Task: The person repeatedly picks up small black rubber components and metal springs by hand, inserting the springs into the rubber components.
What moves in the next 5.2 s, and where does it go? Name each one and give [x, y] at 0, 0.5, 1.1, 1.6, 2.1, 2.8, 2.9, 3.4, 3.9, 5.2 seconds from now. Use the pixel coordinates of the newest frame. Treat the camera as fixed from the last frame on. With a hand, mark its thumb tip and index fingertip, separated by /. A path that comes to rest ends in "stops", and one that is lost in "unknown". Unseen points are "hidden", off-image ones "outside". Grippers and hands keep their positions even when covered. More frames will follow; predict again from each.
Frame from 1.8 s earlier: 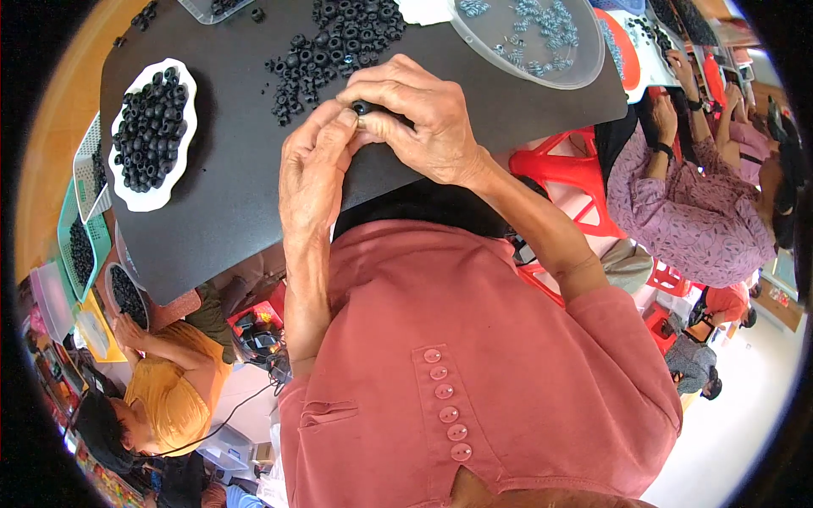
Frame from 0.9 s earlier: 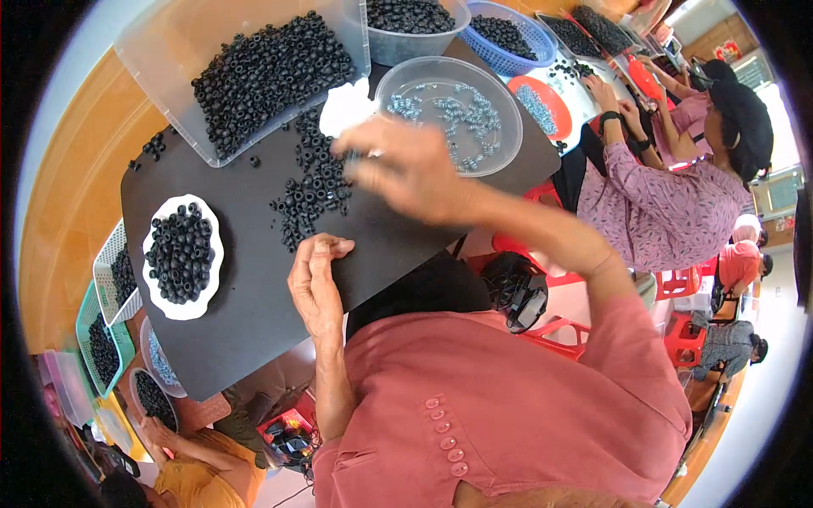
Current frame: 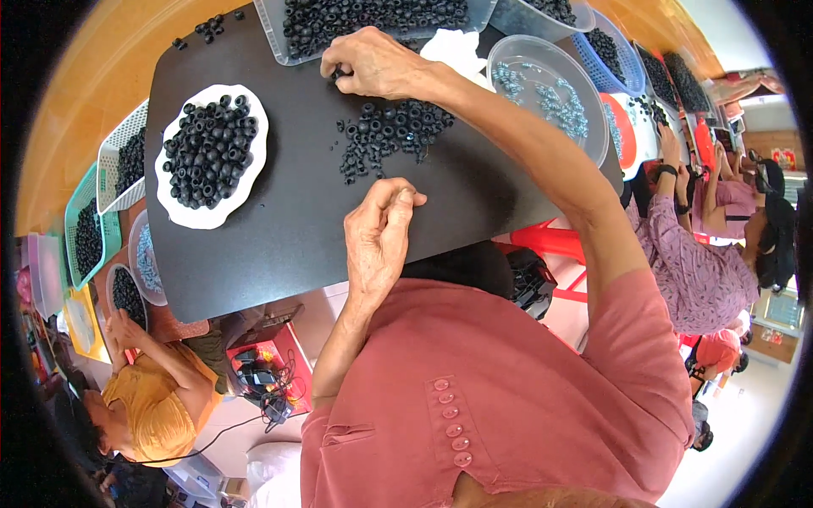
black rubber component: [337, 74] [386, 150] [418, 176] [411, 178] [408, 181] [413, 180] [412, 181] [416, 180] [424, 182] [421, 192]
small blue metal spring: hidden hidden hidden hidden hidden hidden hidden [498, 89] [425, 177] [421, 189]
left hand: [404, 193]/[412, 195] [356, 161]/[375, 147] [408, 176]/[416, 157] [403, 185]/[407, 165] [407, 186]/[411, 165] [407, 188]/[410, 171] [407, 188]/[409, 171] [410, 187]/[413, 172] [419, 184]/[424, 170] [422, 199]/[424, 191]
right hand: [343, 79]/[328, 69] [390, 163]/[375, 131] [437, 166]/[426, 158] [547, 91]/[537, 81] [563, 85]/[558, 77] [507, 90]/[501, 79] [504, 90]/[498, 78] [498, 103]/[491, 87] [438, 184]/[428, 176] [380, 82]/[375, 69]

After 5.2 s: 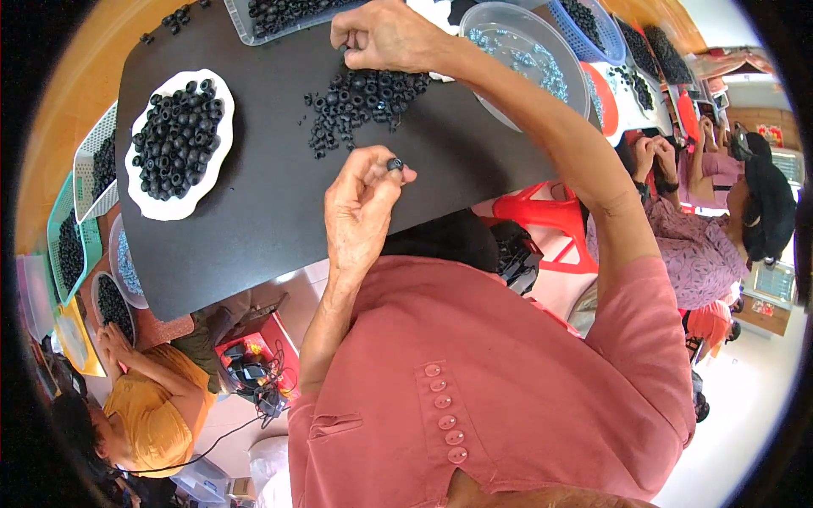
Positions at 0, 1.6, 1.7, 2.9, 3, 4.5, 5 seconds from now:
black rubber component: [394, 165] [389, 148] [389, 149] [341, 135] [339, 135] [357, 144] [382, 151]
small black rubber cap: [343, 50] [395, 142] [394, 142] hidden hidden hidden [408, 142]
left hand: [395, 173]/[397, 164] [381, 156]/[388, 142] [382, 156]/[390, 142] [338, 142]/[340, 128] [333, 143]/[335, 127] [354, 151]/[359, 138] [377, 158]/[383, 147]
right hand: [348, 56]/[343, 43] [403, 146]/[388, 140] [404, 146]/[389, 140] [427, 195]/[420, 159] [427, 213]/[418, 171] [417, 265]/[407, 263] [416, 152]/[404, 141]

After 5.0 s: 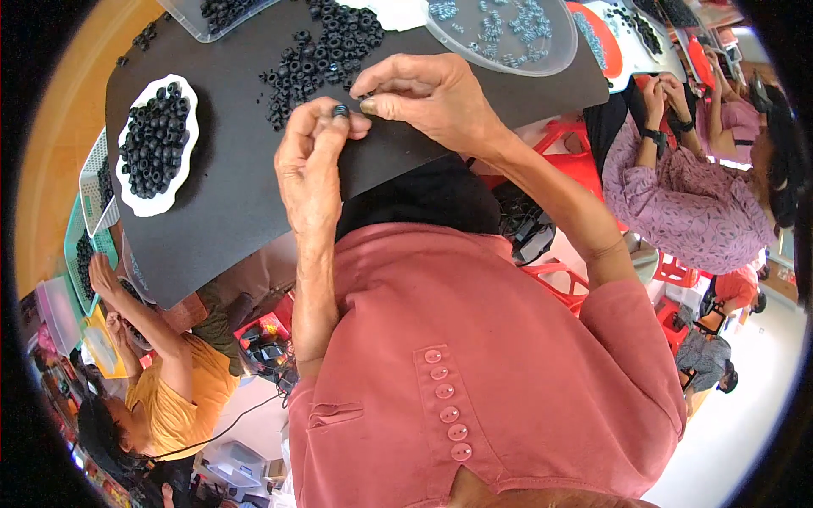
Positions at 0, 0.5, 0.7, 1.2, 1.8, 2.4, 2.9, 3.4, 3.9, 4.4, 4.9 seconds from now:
small black rubber cap: [363, 98] [355, 99] [359, 92] [379, 89] [376, 90] [354, 99] [355, 102] [344, 94] [340, 102] [331, 97] hidden
right hand: [374, 107]/[358, 98] [366, 107]/[348, 96] [362, 107]/[352, 93] [382, 102]/[367, 84] [384, 99]/[376, 85] [364, 105]/[348, 92] [362, 108]/[346, 97] [350, 102]/[333, 94] [351, 107]/[340, 101] [342, 98]/[331, 97] [343, 106]/[326, 98]

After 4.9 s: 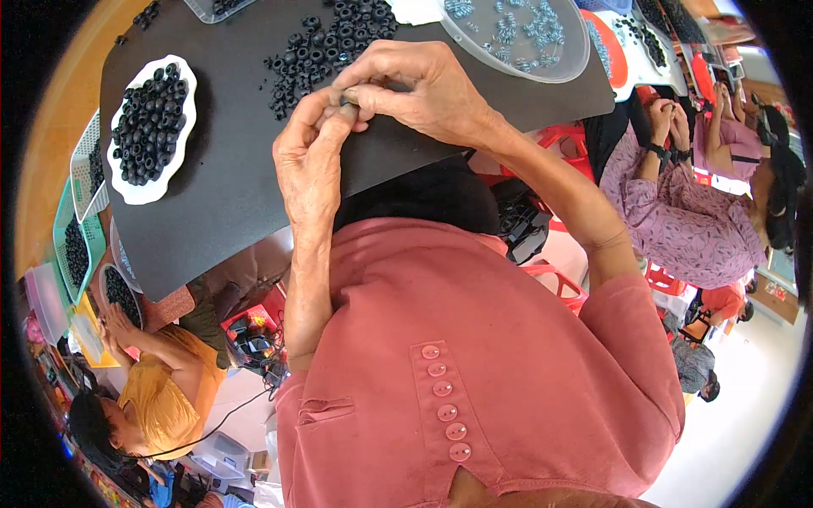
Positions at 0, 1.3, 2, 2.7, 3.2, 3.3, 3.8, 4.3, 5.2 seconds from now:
black rubber component: [347, 103] [357, 92] outside hidden hidden hidden hidden hidden hidden
left hand: [342, 109]/[350, 93] [338, 96]/[350, 89] [339, 118]/[343, 106] [357, 124]/[359, 110] [358, 125]/[359, 113] [360, 125]/[361, 114] [363, 125]/[363, 113] [360, 121]/[363, 111] [358, 119]/[362, 106]
right hand: [360, 99]/[343, 89] [356, 108]/[349, 78] outside outside outside outside outside outside outside

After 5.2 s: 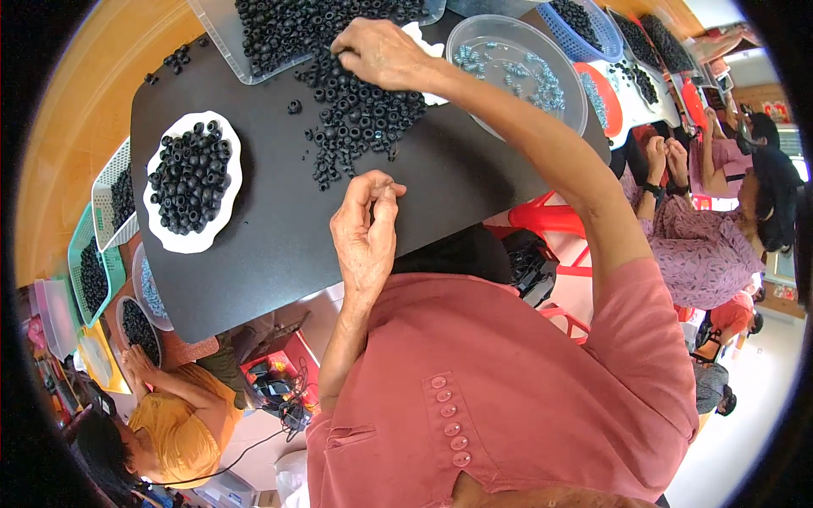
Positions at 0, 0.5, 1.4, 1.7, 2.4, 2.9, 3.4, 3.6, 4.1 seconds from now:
black rubber component: hidden hidden hidden hidden hidden hidden [348, 111] [351, 134] [370, 163]
crumpled white tissue: [426, 53] [426, 53] [415, 75] [409, 53] [422, 64] stops
left hand: [387, 193]/[390, 181] [384, 192]/[388, 183] [380, 187]/[382, 181] [380, 187]/[385, 179] [381, 187]/[384, 180] [365, 177]/[372, 168] [366, 174]/[374, 168] [350, 170]/[358, 159] [357, 168]/[368, 153]
right hand: [345, 56]/[338, 50] [313, 75]/[310, 67] [409, 55]/[411, 54] [408, 54]/[407, 54] [374, 65]/[362, 59] [382, 96]/[371, 85] [355, 116]/[339, 102] [364, 140]/[348, 124] [383, 175]/[370, 154]

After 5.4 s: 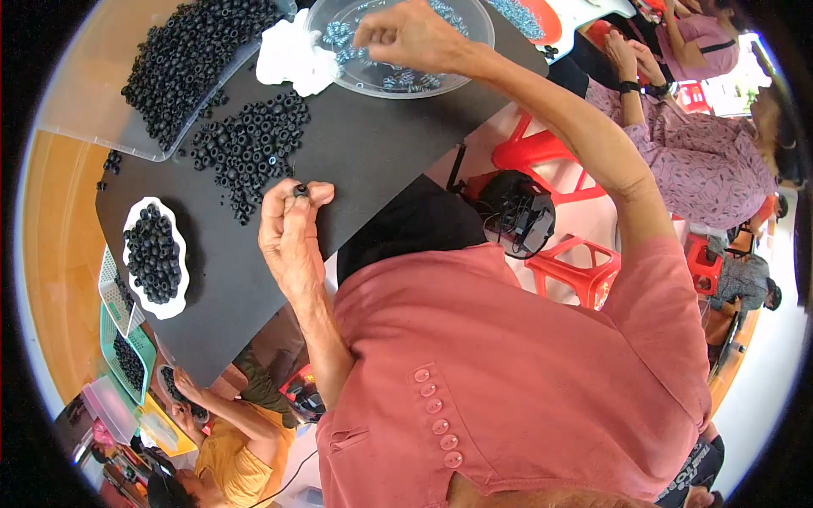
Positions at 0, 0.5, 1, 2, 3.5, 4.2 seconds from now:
black rubber component: [300, 192] [302, 194] [309, 191] [303, 208] [258, 246] [289, 228]
small blue metal spring: hidden [365, 55] [308, 146] [297, 209] hidden hidden
left hand: [297, 199]/[296, 181] [300, 201]/[298, 185] [306, 199]/[308, 181] [307, 211]/[312, 194] [258, 255]/[258, 238] [289, 236]/[286, 218]
right hand: [371, 49]/[362, 42] [376, 54]/[376, 49] [320, 135]/[306, 136] [296, 192]/[288, 192] [295, 193]/[279, 190] [294, 227]/[288, 221]

